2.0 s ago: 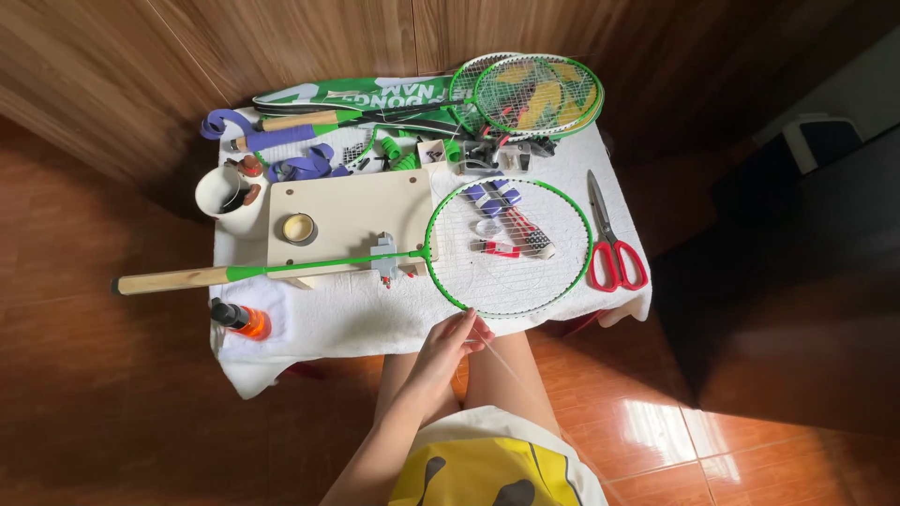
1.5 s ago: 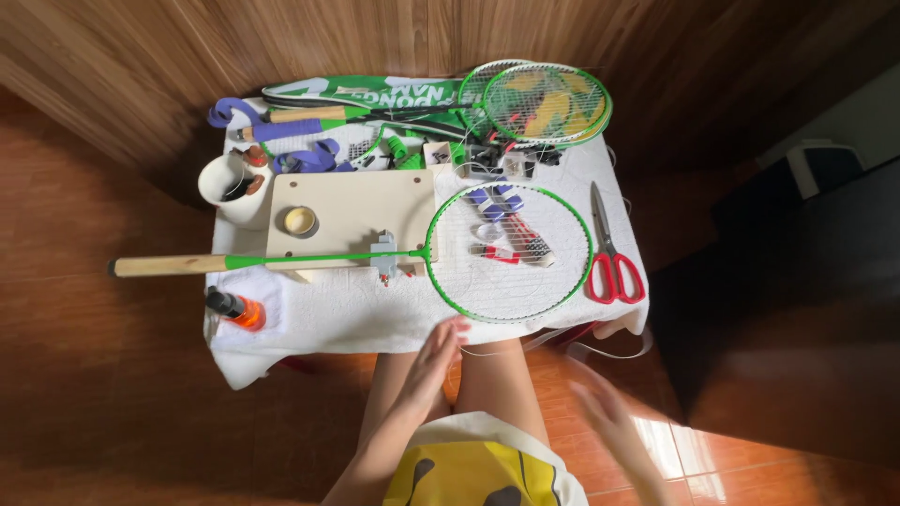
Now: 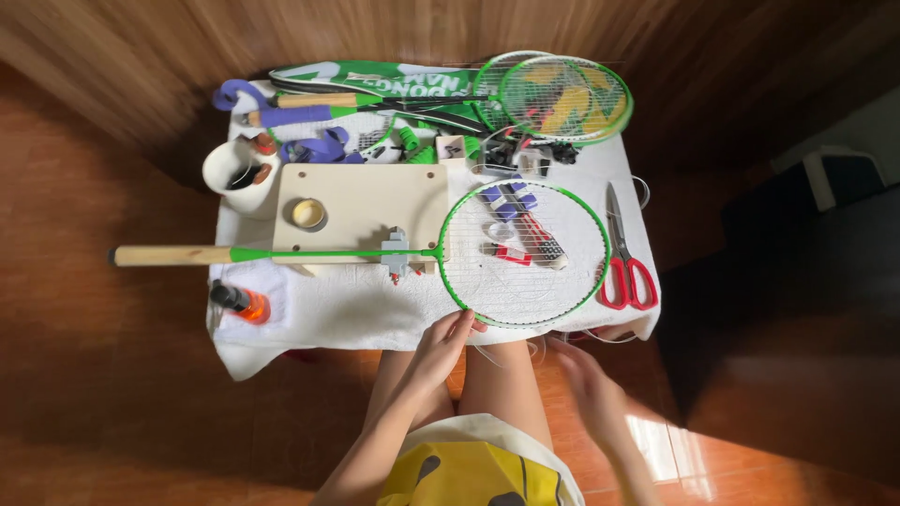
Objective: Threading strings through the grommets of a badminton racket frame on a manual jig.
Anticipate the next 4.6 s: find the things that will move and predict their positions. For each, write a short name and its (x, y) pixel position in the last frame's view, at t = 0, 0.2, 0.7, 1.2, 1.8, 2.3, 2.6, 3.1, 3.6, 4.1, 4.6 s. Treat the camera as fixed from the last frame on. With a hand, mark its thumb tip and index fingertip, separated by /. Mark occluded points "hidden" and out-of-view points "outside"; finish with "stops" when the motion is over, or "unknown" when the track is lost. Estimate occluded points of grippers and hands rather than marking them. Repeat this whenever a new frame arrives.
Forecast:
thin white racket string: (537, 351) (555, 355) (509, 366) (479, 379) (533, 380) (489, 358) (491, 360) (534, 379) (490, 360) (469, 354) (528, 381)
right hand: (565, 364)/(563, 344) (473, 340)/(474, 333) unknown

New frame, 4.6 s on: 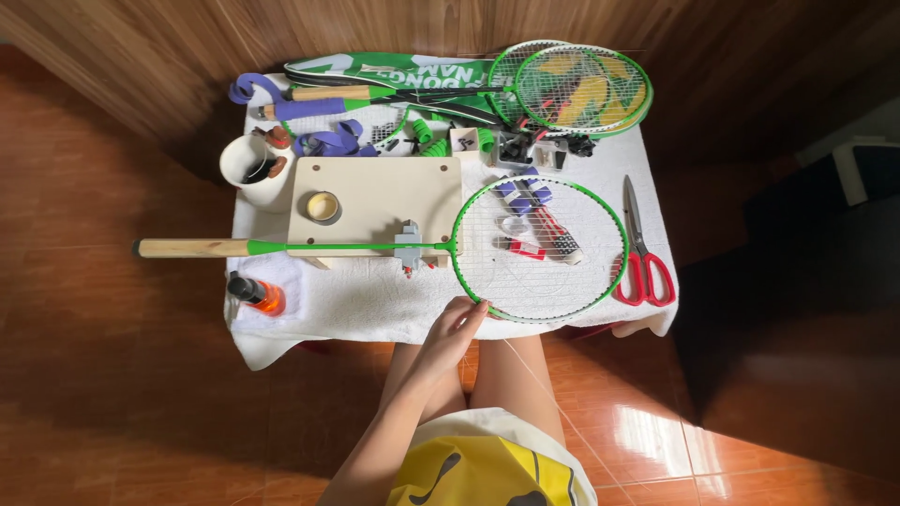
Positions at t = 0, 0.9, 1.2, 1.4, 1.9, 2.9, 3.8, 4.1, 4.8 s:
thin white racket string: (537, 379) (502, 380) (541, 358) (474, 357) (472, 385) (472, 331) (492, 368) (504, 360) (510, 352)
left hand: (485, 306)/(491, 314) (478, 305)/(484, 313) (477, 319)/(497, 334) (472, 365)/(485, 392) (462, 307)/(473, 315) (471, 297)/(484, 314) (462, 308)/(475, 312) (472, 329)/(470, 349) (458, 318)/(462, 341)
right hand: (650, 491)/(644, 484) (455, 425)/(443, 419) (523, 388)/(519, 386) (502, 336)/(490, 337) (471, 365)/(469, 359) (469, 344)/(472, 338) (519, 371)/(513, 350) (661, 251)/(665, 239) (550, 172)/(556, 186)

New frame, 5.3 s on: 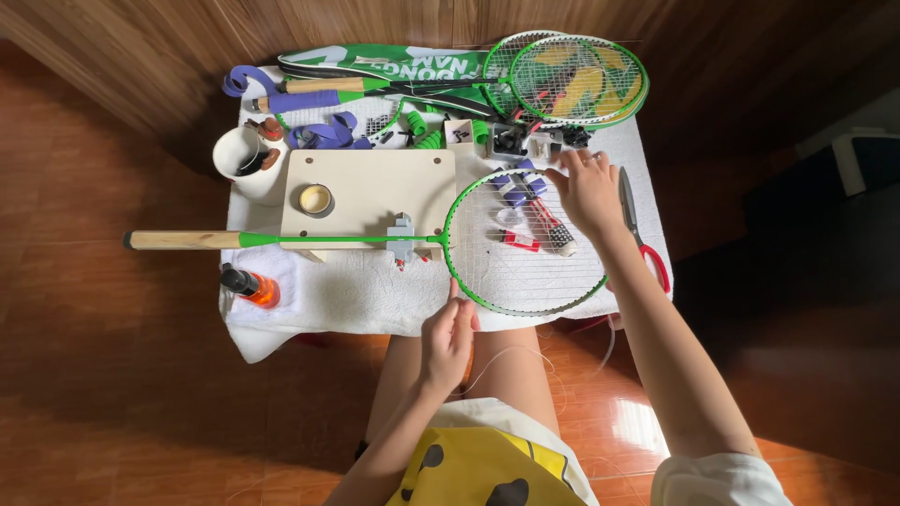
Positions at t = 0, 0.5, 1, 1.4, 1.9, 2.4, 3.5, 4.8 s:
right hand: (548, 175)/(555, 172) (500, 265)/(484, 264) (495, 267)/(481, 265) (504, 251)/(485, 247) (502, 238)/(482, 231) (498, 234)/(483, 227) (498, 221)/(475, 215) (491, 254)/(469, 255)

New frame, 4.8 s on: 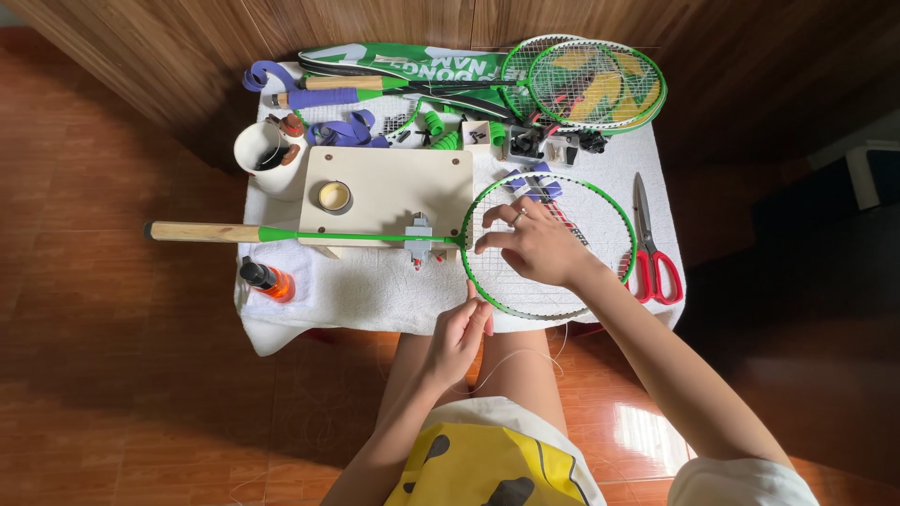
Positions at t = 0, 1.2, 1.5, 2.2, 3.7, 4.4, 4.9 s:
left hand: (486, 307)/(483, 330) (486, 306)/(483, 329) (485, 306)/(483, 330) (484, 306)/(482, 330) (500, 330)/(495, 344) (496, 331)/(492, 342) (468, 383)/(460, 342)
right hand: (504, 253)/(482, 253) (516, 247)/(496, 251) (514, 250)/(493, 255) (505, 253)/(478, 249) (511, 178)/(510, 174) (517, 172)/(517, 173) (732, 368)/(719, 346)

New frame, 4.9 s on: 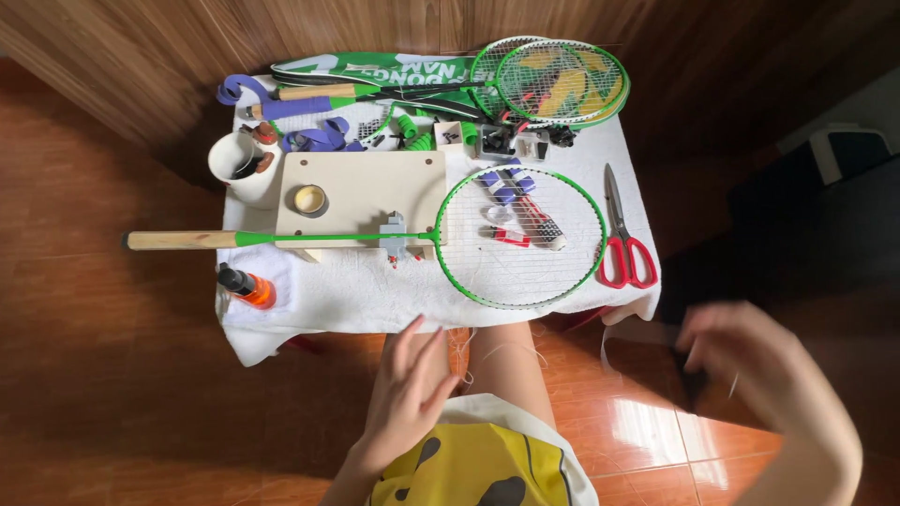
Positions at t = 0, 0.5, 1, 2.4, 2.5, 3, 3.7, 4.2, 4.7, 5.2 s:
thin white racket string: (503, 344) (505, 345) (489, 350) (523, 343) stops
left hand: (453, 376)/(444, 337) (510, 385)/(512, 407) (487, 405)/(485, 422) (465, 286)/(476, 293) (466, 287)/(477, 294) (465, 287)/(472, 295) (465, 284)/(474, 294) stops
right hand: (704, 348)/(692, 327) (555, 362)/(560, 339) (531, 334)/(507, 342) (475, 307)/(468, 318) (475, 306)/(466, 310) (473, 308)/(466, 310) (478, 307)/(471, 304) stops

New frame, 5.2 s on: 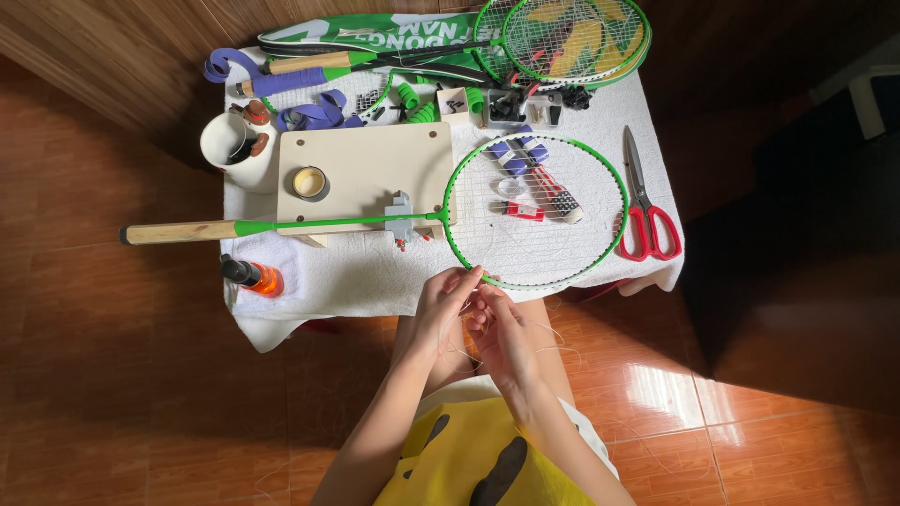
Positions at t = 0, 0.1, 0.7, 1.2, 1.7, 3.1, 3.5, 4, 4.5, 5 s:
thin white racket string: (541, 332) (540, 332) (470, 351) (470, 343) (472, 339) (479, 336) (484, 333) stops
left hand: (477, 270)/(487, 284) (476, 271)/(485, 285) (477, 272)/(488, 280) (476, 274)/(490, 282) (476, 274)/(486, 284) (471, 272)/(490, 278) (470, 274)/(487, 278) (490, 272)/(498, 271) (492, 268)/(498, 259) (486, 271)/(492, 265)
right hand: (491, 290)/(481, 290) (491, 289)/(480, 287) (491, 292)/(479, 288) (493, 297)/(478, 291) (494, 296)/(478, 287) (517, 300)/(506, 286) (499, 279)/(494, 268) (510, 261)/(511, 248) (512, 258)/(512, 233) (518, 247)/(512, 226)

